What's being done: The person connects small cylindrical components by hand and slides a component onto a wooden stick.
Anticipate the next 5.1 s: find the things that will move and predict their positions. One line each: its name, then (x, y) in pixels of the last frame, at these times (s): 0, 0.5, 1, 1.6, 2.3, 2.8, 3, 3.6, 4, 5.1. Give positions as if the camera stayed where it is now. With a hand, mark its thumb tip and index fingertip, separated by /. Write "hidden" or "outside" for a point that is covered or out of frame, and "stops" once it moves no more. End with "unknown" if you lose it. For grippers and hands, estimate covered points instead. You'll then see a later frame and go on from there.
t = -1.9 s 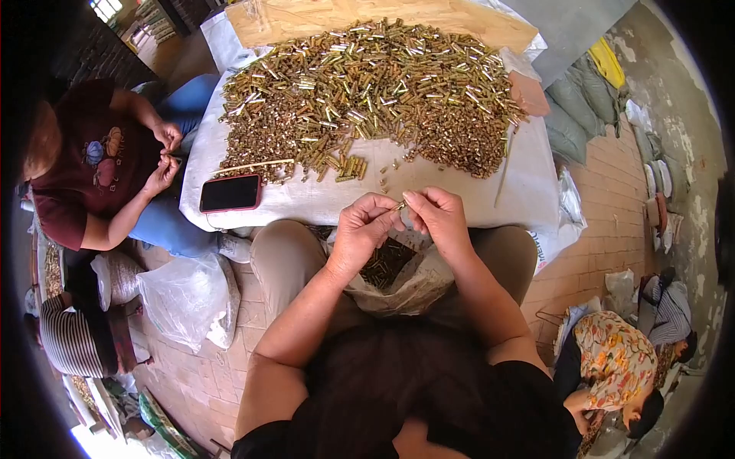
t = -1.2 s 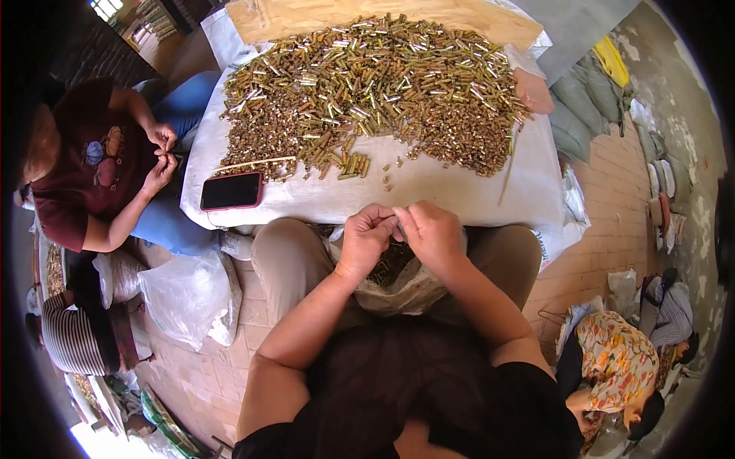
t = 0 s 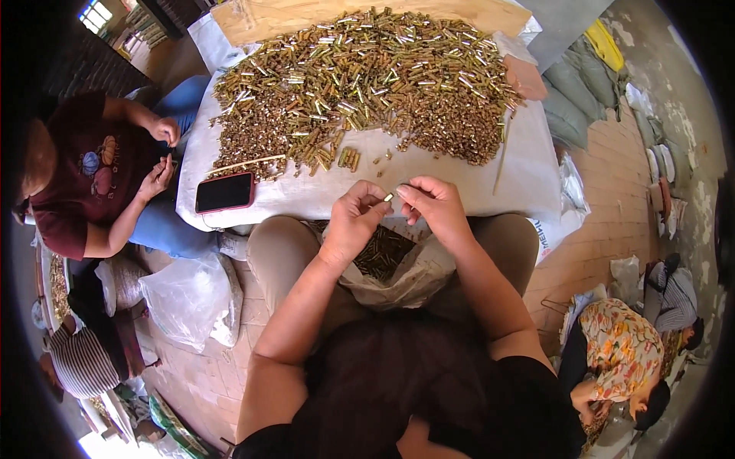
brass metal sleeve: hidden hidden hidden hidden (362, 167) (389, 191) (387, 193) (400, 194) (399, 198) (390, 187)
left hand: (389, 206)/(386, 203) (387, 201)/(387, 197) (392, 211)/(395, 209) (386, 211)/(390, 211) (361, 170)/(353, 170) (391, 198)/(389, 193) (390, 198)/(389, 191) (397, 199)/(399, 198) (397, 201)/(398, 204) (386, 190)/(391, 193)
right hand: (403, 188)/(400, 194) (409, 186)/(406, 192) (400, 189)/(402, 198) (388, 203)/(400, 204) (396, 175)/(400, 169) (411, 182)/(407, 187) (411, 188)/(406, 194) (410, 185)/(409, 196) (407, 191)/(414, 200) (400, 176)/(398, 186)

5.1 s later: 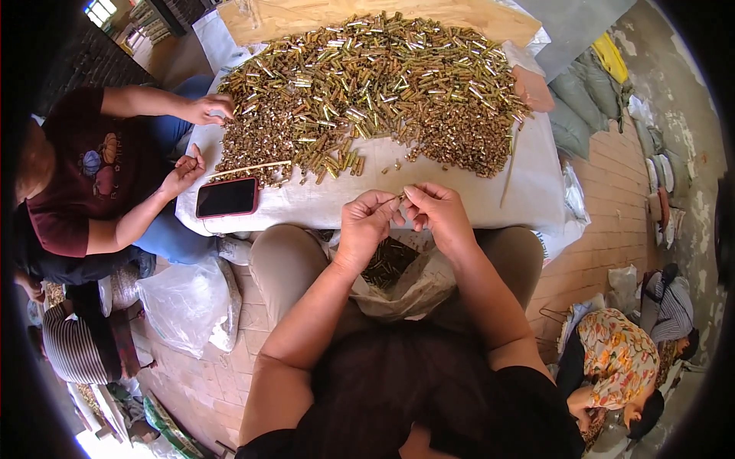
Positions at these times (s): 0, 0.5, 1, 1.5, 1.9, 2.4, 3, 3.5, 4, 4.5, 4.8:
brass metal sleeve: (400, 199) (405, 209) (406, 214) (407, 214) (411, 218) (408, 209) hidden hidden hidden hidden hidden
brass metal sleeve: hidden hidden hidden hidden hidden hidden hidden hidden (377, 172) (396, 165) (408, 170)
left hand: (395, 201)/(400, 205) (401, 211)/(404, 214) (401, 214)/(405, 216) (397, 213)/(403, 217) (402, 217)/(407, 220) (403, 212)/(406, 217) (393, 207)/(388, 210) (362, 170)/(355, 170) (379, 176)/(369, 172) (392, 168)/(392, 162) (402, 172)/(403, 167)
right hand: (410, 188)/(407, 198) (412, 201)/(416, 211) (413, 206)/(416, 214) (418, 203)/(419, 215) (419, 211)/(421, 219) (413, 203)/(415, 216) (404, 177)/(409, 179) (407, 178)/(414, 173) (418, 184)/(426, 183) (422, 172)/(420, 174) (419, 164)/(414, 168)

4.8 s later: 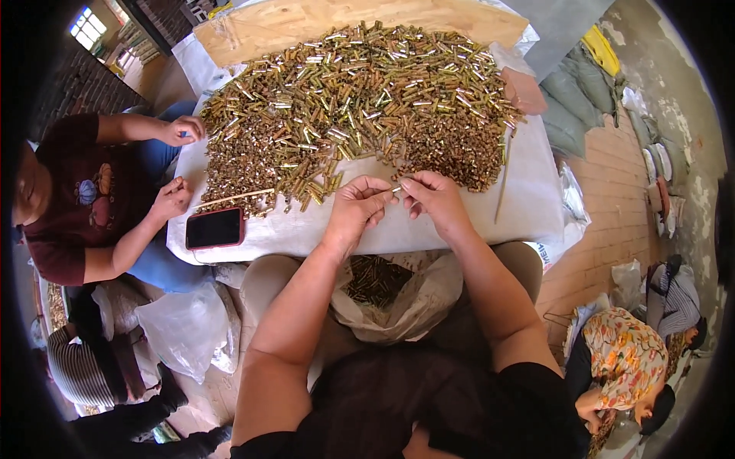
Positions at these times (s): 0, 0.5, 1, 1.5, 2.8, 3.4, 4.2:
brass metal sleeve: (394, 190) (398, 196) (392, 201) (398, 200) (398, 200) (388, 208) hidden
left hand: (387, 193)/(388, 188) (393, 199)/(395, 196) (392, 204)/(396, 206) (394, 202)/(399, 205) (394, 202)/(399, 206) (385, 207)/(390, 214) (374, 199)/(365, 196)
right hand: (406, 183)/(401, 187) (402, 181)/(403, 192) (399, 195)/(408, 204) (408, 193)/(406, 198) (405, 196)/(407, 204) (395, 208)/(398, 209) (404, 185)/(410, 180)

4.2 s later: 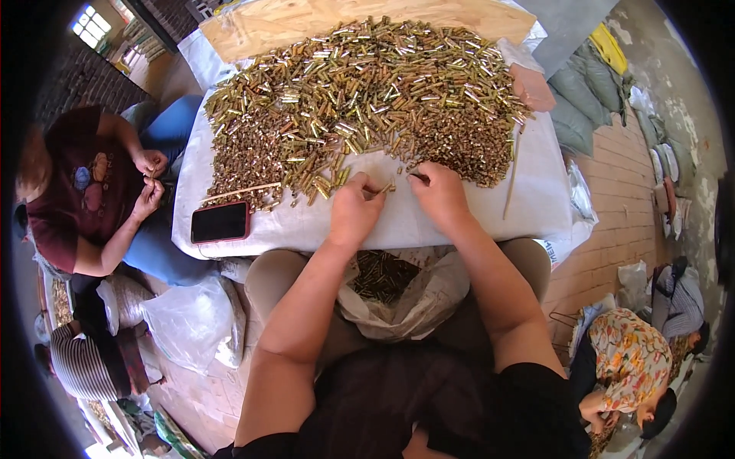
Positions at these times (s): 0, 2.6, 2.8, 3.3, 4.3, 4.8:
brass metal sleeve: hidden hidden (367, 187) (362, 190) (396, 191) (394, 201)
left hand: (380, 194)/(372, 191) (366, 194)/(368, 180) (365, 195)/(365, 180) (361, 197)/(353, 193) (392, 198)/(391, 197) (394, 205)/(393, 206)
right hand: (411, 180)/(417, 175) (412, 183)/(417, 176) (411, 182)/(416, 179) (408, 184)/(410, 183) (405, 185)/(406, 193) (404, 198)/(410, 201)

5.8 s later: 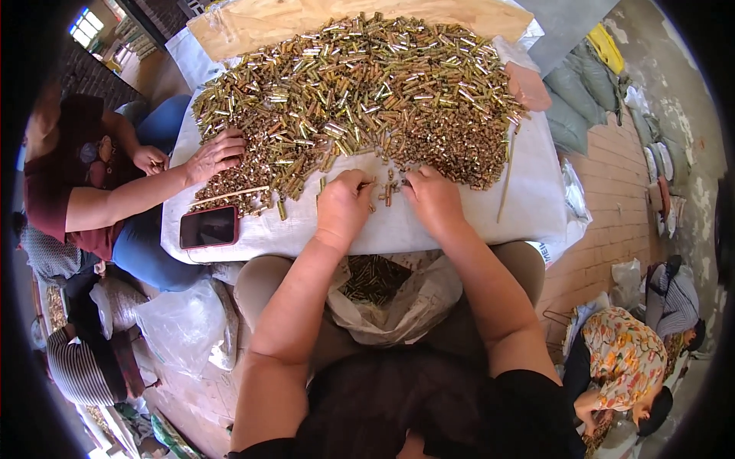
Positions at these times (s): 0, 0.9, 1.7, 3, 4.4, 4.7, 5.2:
left hand: (368, 186)/(366, 180) (400, 193)/(400, 190) (398, 192)/(397, 190) (359, 171)/(358, 170) (396, 198)/(396, 193) (366, 195)/(361, 189) (370, 194)/(364, 181)
right hand: (406, 189)/(410, 181) (406, 196)/(405, 188) (417, 174)/(415, 186) (410, 178)/(420, 175) (417, 175)/(413, 183) (413, 182)/(412, 187) (407, 186)/(407, 186)

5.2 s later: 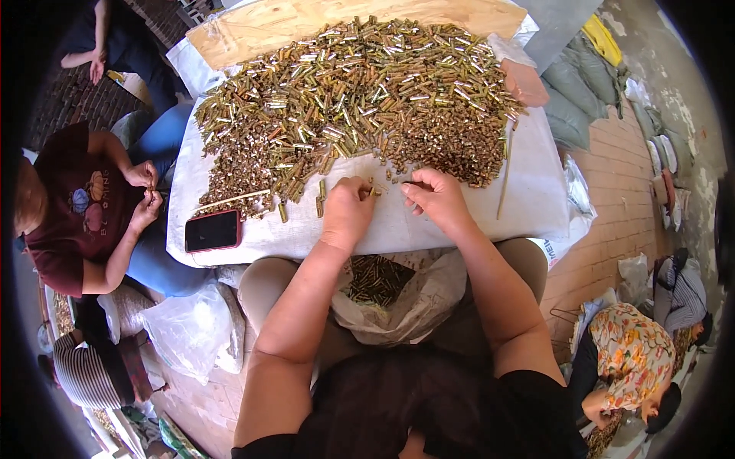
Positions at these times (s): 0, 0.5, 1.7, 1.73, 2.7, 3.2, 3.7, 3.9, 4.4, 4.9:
brass metal sleeve: (373, 190) (389, 185) (399, 197) (398, 198) hidden hidden hidden hidden hidden hidden
brass metal sleeve: hidden hidden hidden hidden (373, 183) (396, 189) (383, 187) (388, 187) (399, 193) (401, 199)
left hand: (369, 196)/(362, 183) (388, 187)/(388, 182) (397, 199)/(399, 201) (397, 200)/(398, 202) (370, 192)/(366, 187) (393, 196)/(390, 195) (390, 194)/(388, 190) (379, 181)/(378, 180) (403, 202)/(402, 203) (404, 206)/(404, 203)
right hand: (404, 187)/(405, 186) (410, 178)/(406, 186) (402, 194)/(419, 205) (401, 195)/(418, 206) (402, 180)/(405, 175) (405, 177)/(404, 187) (402, 182)/(403, 193) (402, 182)/(401, 193) (409, 180)/(406, 187) (405, 190)/(412, 194)

